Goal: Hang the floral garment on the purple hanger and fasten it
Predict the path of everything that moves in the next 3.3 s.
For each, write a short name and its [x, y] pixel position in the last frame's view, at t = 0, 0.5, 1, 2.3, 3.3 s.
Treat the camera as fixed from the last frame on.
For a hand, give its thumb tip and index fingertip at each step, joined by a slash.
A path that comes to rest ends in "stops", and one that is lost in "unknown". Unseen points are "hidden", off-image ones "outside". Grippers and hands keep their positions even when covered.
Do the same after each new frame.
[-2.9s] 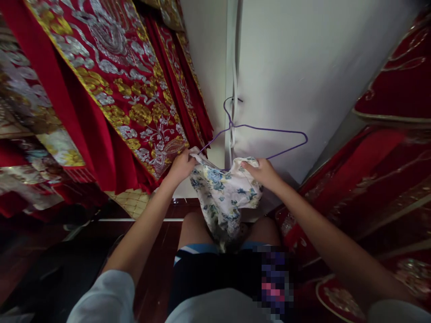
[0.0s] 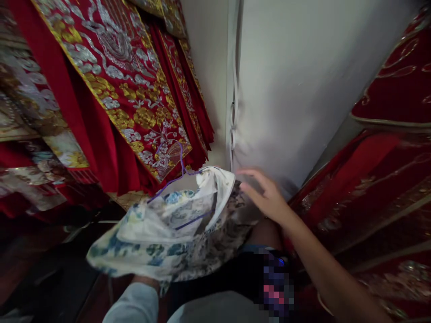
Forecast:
white and blue floral garment: [218, 214] [199, 238] [246, 185] [232, 190] [230, 187]
purple wire hanger: hidden hidden [265, 131] [234, 146] [234, 146]
right hand: [240, 193]/[233, 184] [264, 196]/[259, 195] [310, 159]/[303, 159] [236, 210]/[238, 220] [248, 171]/[248, 178]

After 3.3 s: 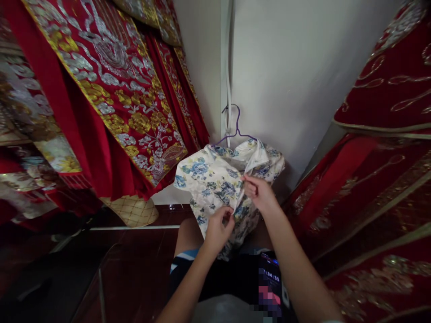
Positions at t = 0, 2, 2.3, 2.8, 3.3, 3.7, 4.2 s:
white and blue floral garment: [226, 188] [237, 196] [237, 217] [238, 239] [235, 221] [229, 206] [222, 203]
left hand: [233, 217]/[236, 215] [202, 195]/[201, 198] [220, 195]/[222, 199] [230, 226]/[234, 218] [224, 222]/[226, 203] [203, 208]/[194, 214] [186, 191]/[188, 192]
right hand: [243, 172]/[242, 179] [244, 204]/[245, 213] [245, 207]/[245, 211] [237, 231]/[233, 220] [231, 207]/[224, 198] [243, 171]/[239, 165] [241, 167]/[244, 174]

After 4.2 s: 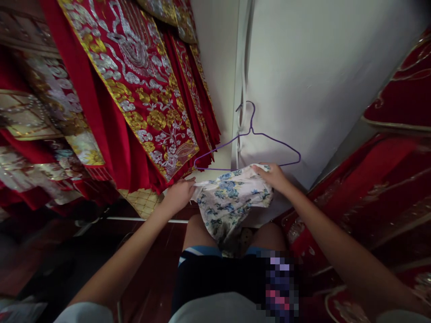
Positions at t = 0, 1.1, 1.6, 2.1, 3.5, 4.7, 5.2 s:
white and blue floral garment: [231, 201] [234, 199] [233, 199] [231, 200] [246, 189] hidden hidden
purple wire hanger: [249, 147] [249, 147] [249, 147] [257, 150] [247, 138] hidden hidden
left hand: [196, 188]/[198, 188] [194, 167]/[197, 164] [195, 161]/[201, 158] [223, 147]/[224, 143] [203, 168]/[196, 156] unknown
right hand: [252, 166]/[255, 173] [258, 169]/[262, 177] [259, 170]/[265, 180] [251, 179]/[253, 178] [307, 160]/[288, 173] [239, 274]/[238, 215] [243, 257]/[231, 242]

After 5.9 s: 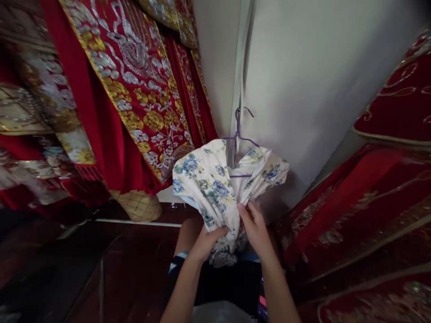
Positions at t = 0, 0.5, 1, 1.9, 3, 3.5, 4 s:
white and blue floral garment: [224, 193] [229, 193] [230, 192] [234, 186] [236, 185] [245, 203] [233, 242]
left hand: [228, 228]/[224, 215] [234, 231]/[233, 217] [216, 214]/[209, 206] [234, 211]/[235, 210] [186, 180]/[185, 180] [221, 196]/[222, 201] [238, 204]/[238, 200]
right hand: [238, 206]/[238, 212] [242, 211]/[246, 218] [244, 215]/[247, 225] [240, 158]/[242, 166] [237, 198]/[239, 207] [269, 208]/[268, 214] [235, 218]/[226, 214]

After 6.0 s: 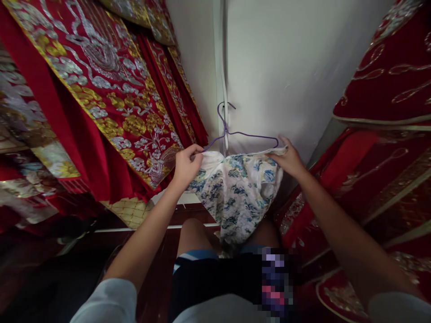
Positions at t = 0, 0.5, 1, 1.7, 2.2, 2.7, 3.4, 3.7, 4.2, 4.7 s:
white and blue floral garment: [237, 190] [240, 182] [238, 186] [177, 241] [182, 240] [227, 181] [226, 191] [227, 187] stops
purple wire hanger: [232, 143] [228, 138] [222, 140] [169, 179] [187, 191] [232, 130] [227, 146] stops
left hand: [199, 156]/[205, 155] [188, 147]/[188, 151] [187, 160]/[188, 166] [176, 160]/[194, 174] [204, 162]/[214, 173] [189, 184]/[200, 182] [207, 213]/[205, 206] [221, 217]/[217, 207] [240, 217]/[238, 209] [230, 225]/[236, 227]

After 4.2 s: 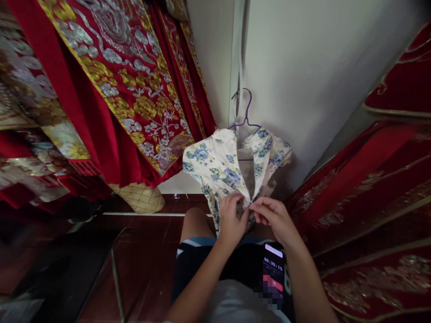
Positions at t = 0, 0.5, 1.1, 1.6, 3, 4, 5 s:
white and blue floral garment: [234, 175] [237, 177] [242, 185] [233, 175] [245, 191] [245, 212] [231, 185]
left hand: [247, 209]/[246, 201] [236, 216]/[242, 219] [251, 145]/[250, 143] [178, 138]/[179, 146] [215, 190]/[215, 192] [213, 224]/[208, 223] [197, 160]/[199, 158]
right hand: [250, 204]/[252, 212] [248, 140]/[251, 148] [253, 142]/[254, 151] [240, 179]/[243, 185] [249, 208]/[253, 216] [257, 184]/[257, 179] [255, 160]/[253, 162]

